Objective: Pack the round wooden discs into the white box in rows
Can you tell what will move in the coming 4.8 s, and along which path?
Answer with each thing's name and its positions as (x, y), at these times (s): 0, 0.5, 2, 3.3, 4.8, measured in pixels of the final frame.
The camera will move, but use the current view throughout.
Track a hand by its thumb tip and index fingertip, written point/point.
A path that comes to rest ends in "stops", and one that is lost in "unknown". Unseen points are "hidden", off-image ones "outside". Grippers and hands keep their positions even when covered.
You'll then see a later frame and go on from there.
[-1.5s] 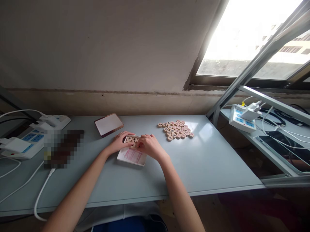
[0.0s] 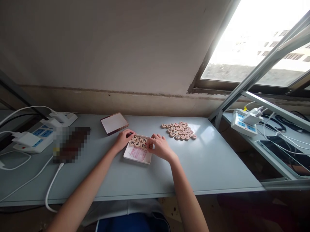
left hand: (135, 133)/(135, 135) (134, 134)/(135, 135) (134, 134)/(135, 136) (136, 140)/(139, 135) (137, 147)/(139, 134)
right hand: (150, 148)/(149, 147) (172, 136)/(171, 133) (132, 150)/(133, 151) (138, 153)/(136, 147) (160, 134)/(158, 130)

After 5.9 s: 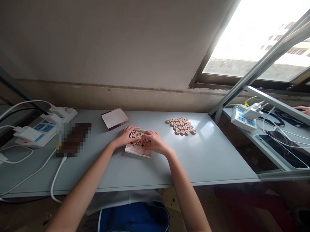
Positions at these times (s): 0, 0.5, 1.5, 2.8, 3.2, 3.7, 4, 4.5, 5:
round wooden disc: (169, 121) (162, 128) (149, 142) hidden hidden hidden (148, 146) (148, 146) hidden
round wooden disc: hidden hidden hidden (147, 142) (131, 146) (129, 148) stops
round wooden disc: hidden hidden hidden hidden hidden hidden hidden (165, 138) (137, 150)
left hand: (140, 138)/(140, 130) (144, 138)/(141, 129) (144, 138)/(142, 130) (134, 130)/(136, 130) stops
right hand: (144, 145)/(141, 144) (164, 127)/(166, 121) (149, 147)/(149, 145) (145, 146)/(146, 141) (130, 148)/(129, 145) (130, 150)/(129, 151) (166, 133)/(167, 129) (164, 141)/(166, 138) (137, 150)/(136, 149)

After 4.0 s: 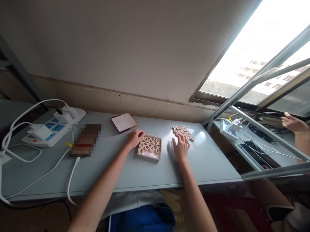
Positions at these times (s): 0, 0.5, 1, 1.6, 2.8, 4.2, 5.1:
round wooden disc: hidden (173, 143) (149, 153) (146, 152) stops
right hand: (173, 139)/(173, 135) (172, 145)/(174, 143) (150, 153)/(149, 152) (156, 150)/(155, 151) (153, 155)/(152, 155) (155, 151)/(153, 144) (173, 134)/(170, 132)

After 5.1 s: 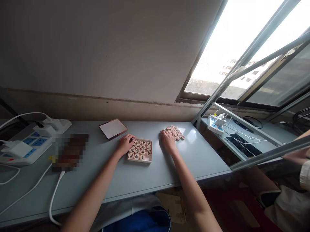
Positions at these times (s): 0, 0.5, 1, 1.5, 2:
round wooden disc: (162, 133) (149, 157) (147, 159) stops
left hand: (134, 139)/(135, 139) (134, 140)/(135, 140) (134, 139)/(136, 139) (134, 139)/(135, 139) (84, 151)/(84, 141)
right hand: (163, 135)/(160, 133) (149, 159)/(148, 155) (150, 159)/(148, 159) (150, 160)/(148, 160) (150, 166)/(149, 157)

